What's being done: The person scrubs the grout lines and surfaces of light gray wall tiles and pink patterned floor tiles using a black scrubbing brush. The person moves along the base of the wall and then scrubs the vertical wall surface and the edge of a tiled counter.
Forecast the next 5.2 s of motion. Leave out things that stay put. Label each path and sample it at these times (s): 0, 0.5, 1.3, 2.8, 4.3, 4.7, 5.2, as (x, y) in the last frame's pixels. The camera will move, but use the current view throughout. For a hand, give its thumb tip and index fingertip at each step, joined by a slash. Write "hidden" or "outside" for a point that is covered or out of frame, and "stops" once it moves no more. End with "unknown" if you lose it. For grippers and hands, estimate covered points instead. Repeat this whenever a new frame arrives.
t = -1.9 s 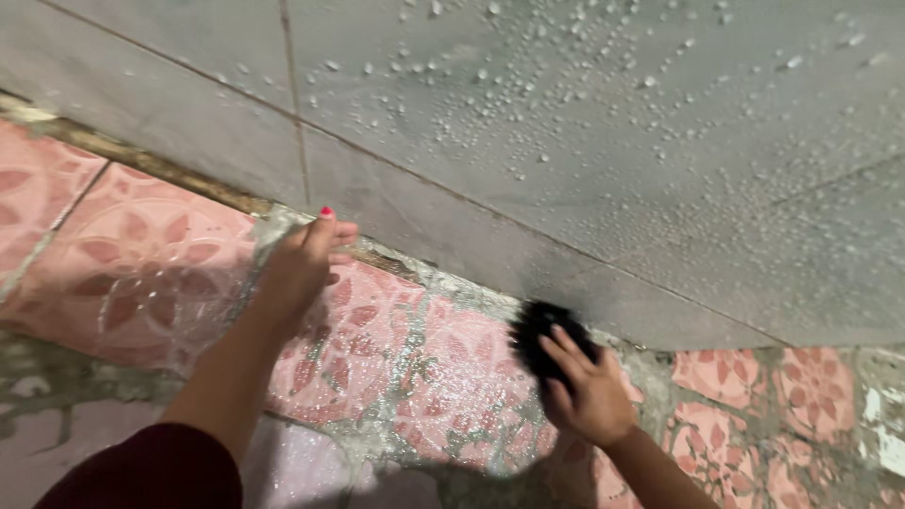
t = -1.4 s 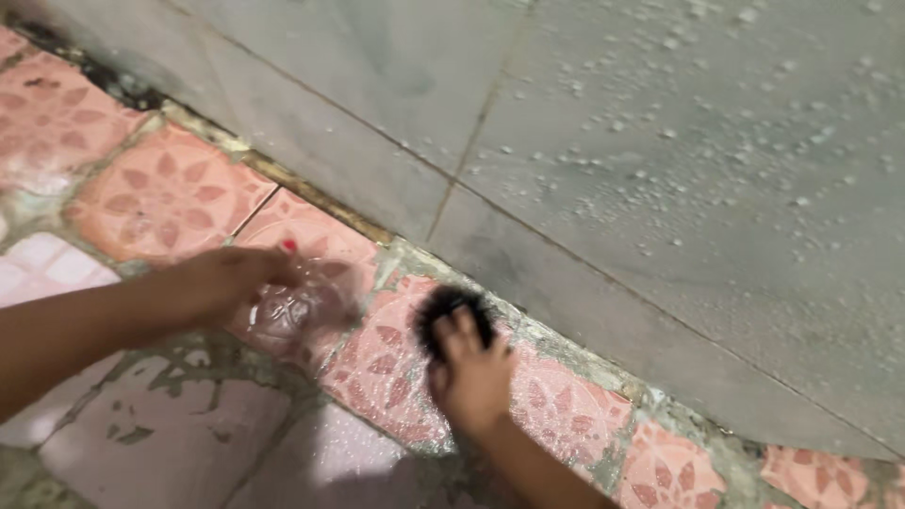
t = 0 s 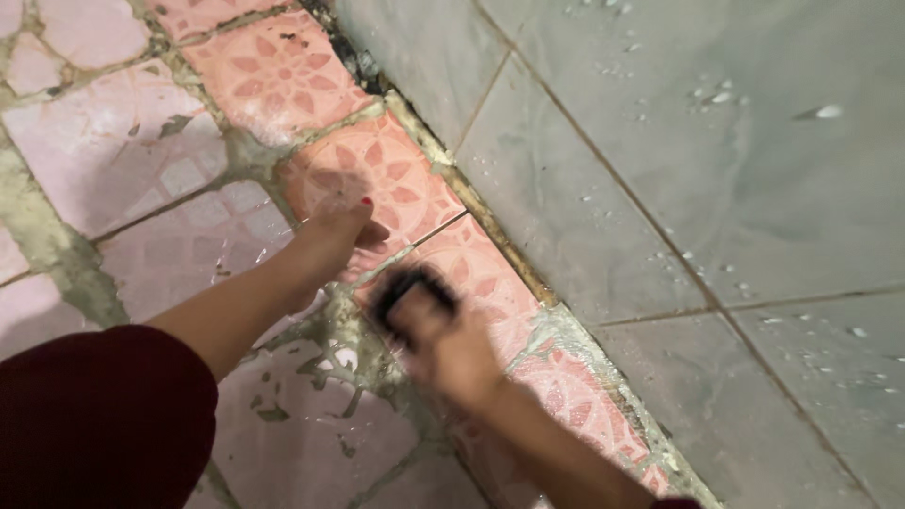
black scrubbing brush: (410, 304) (473, 251) (449, 268) (468, 255) (399, 162) (362, 146) (273, 188)
left hand: (366, 207)/(383, 239) (365, 190)/(380, 208) (381, 158)/(389, 153) (371, 270)/(359, 285) (190, 109)/(227, 124) (157, 97)/(195, 109) (169, 103)/(207, 112)
right hand: (426, 307)/(416, 289) (452, 271)/(461, 274) (429, 307)/(442, 263) (444, 295)/(447, 257) (371, 205)/(375, 166) (336, 174)/(342, 143) (281, 205)/(280, 166)

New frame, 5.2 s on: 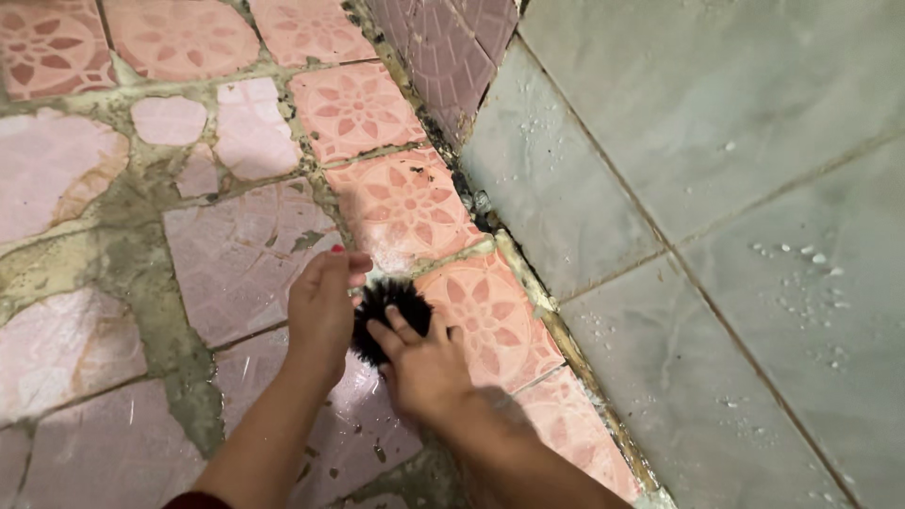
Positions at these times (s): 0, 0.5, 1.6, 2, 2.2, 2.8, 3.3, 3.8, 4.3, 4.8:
black scrubbing brush: (392, 320) (444, 266) (476, 290) (474, 256) (320, 280) (427, 325) (554, 350) (550, 354) (541, 339) (503, 261)
left hand: (340, 250)/(366, 257) (313, 243)/(343, 252) (268, 229)/(305, 239) (230, 218)/(275, 233) (231, 214)/(275, 225) (289, 229)/(321, 240) (439, 278)/(458, 289) (527, 206)/(544, 224) (461, 235)/(482, 256) (531, 198)/(533, 214)
right hand: (398, 338)/(401, 298) (430, 280)/(457, 267) (457, 310)/(452, 287) (453, 275)/(467, 265) (314, 294)/(334, 259) (423, 332)/(423, 327) (538, 376)/(545, 333) (540, 400)/(539, 347) (529, 384)/(527, 338) (484, 323)/(493, 283)

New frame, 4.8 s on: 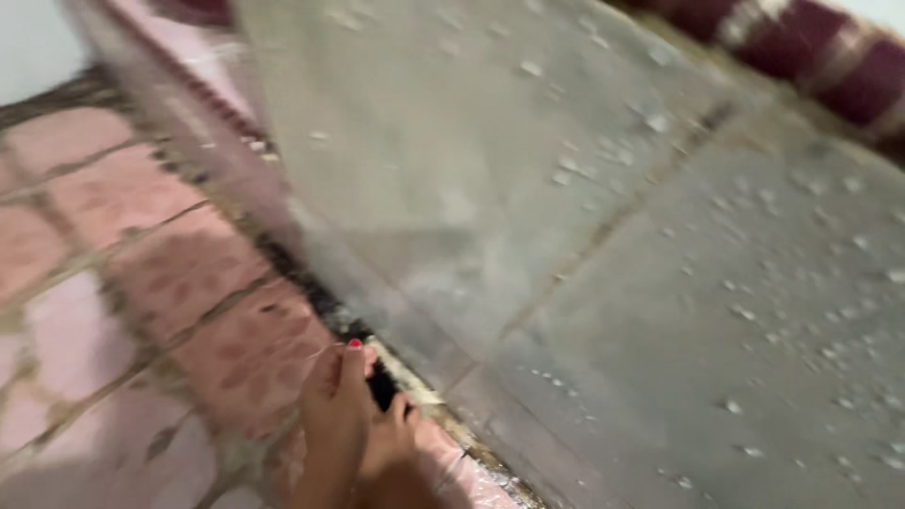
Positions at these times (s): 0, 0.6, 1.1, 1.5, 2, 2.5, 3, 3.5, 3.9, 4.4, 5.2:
black scrubbing brush: (379, 385) outside outside outside outside outside outside outside outside hidden hidden
left hand: (353, 354)/(365, 362) (447, 475)/(444, 474) outside outside outside outside outside outside outside (770, 460)/(767, 468) (745, 399)/(741, 437)
right hand: (374, 460)/(374, 414) outside outside outside outside outside outside outside unknown

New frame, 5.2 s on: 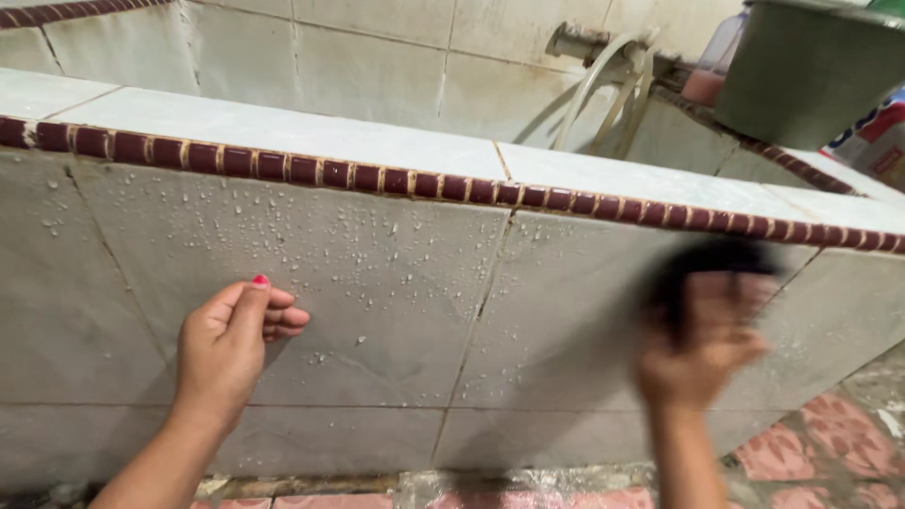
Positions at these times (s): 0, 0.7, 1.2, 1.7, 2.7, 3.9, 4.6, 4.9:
black scrubbing brush: (711, 287) (767, 343) (823, 296) (822, 296) outside outside outside outside
left hand: (257, 283)/(288, 304) (295, 291)/(299, 310) (729, 292)/(703, 291) (857, 226)/(843, 218) (840, 230)/(817, 222) (842, 212)/(830, 211) stops
right hand: (672, 319)/(699, 279) (730, 349)/(806, 339) (780, 304)/(871, 292) (768, 315)/(842, 289) (879, 311)/outside (882, 284)/outside (882, 315)/outside outside

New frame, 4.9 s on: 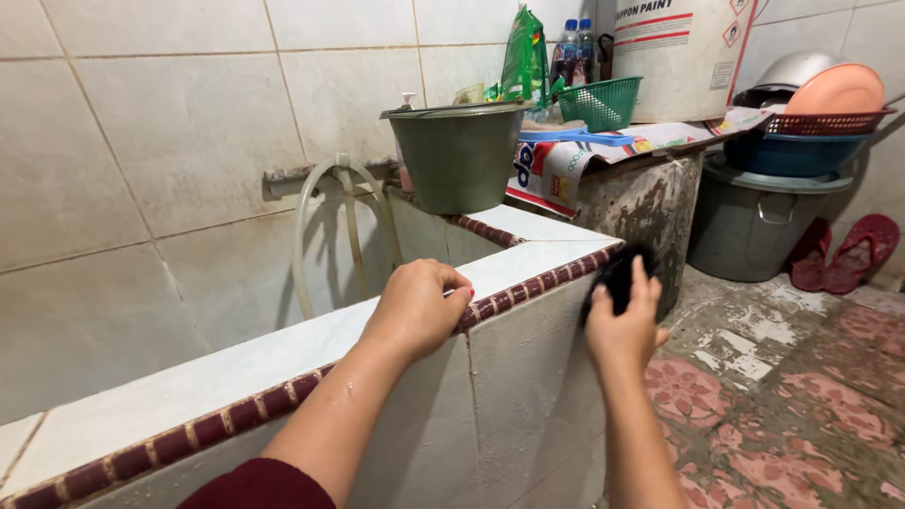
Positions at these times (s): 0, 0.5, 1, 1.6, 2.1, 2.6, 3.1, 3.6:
black scrubbing brush: (621, 283) (585, 326) (466, 385) outside outside outside outside hidden
left hand: (467, 289)/(464, 289) (453, 291)/(455, 294) (194, 355)/(236, 371) outside unknown
right hand: (598, 284)/(642, 250) (549, 346)/(589, 303) (428, 420)/(469, 359) outside/(129, 504) outside outside unknown

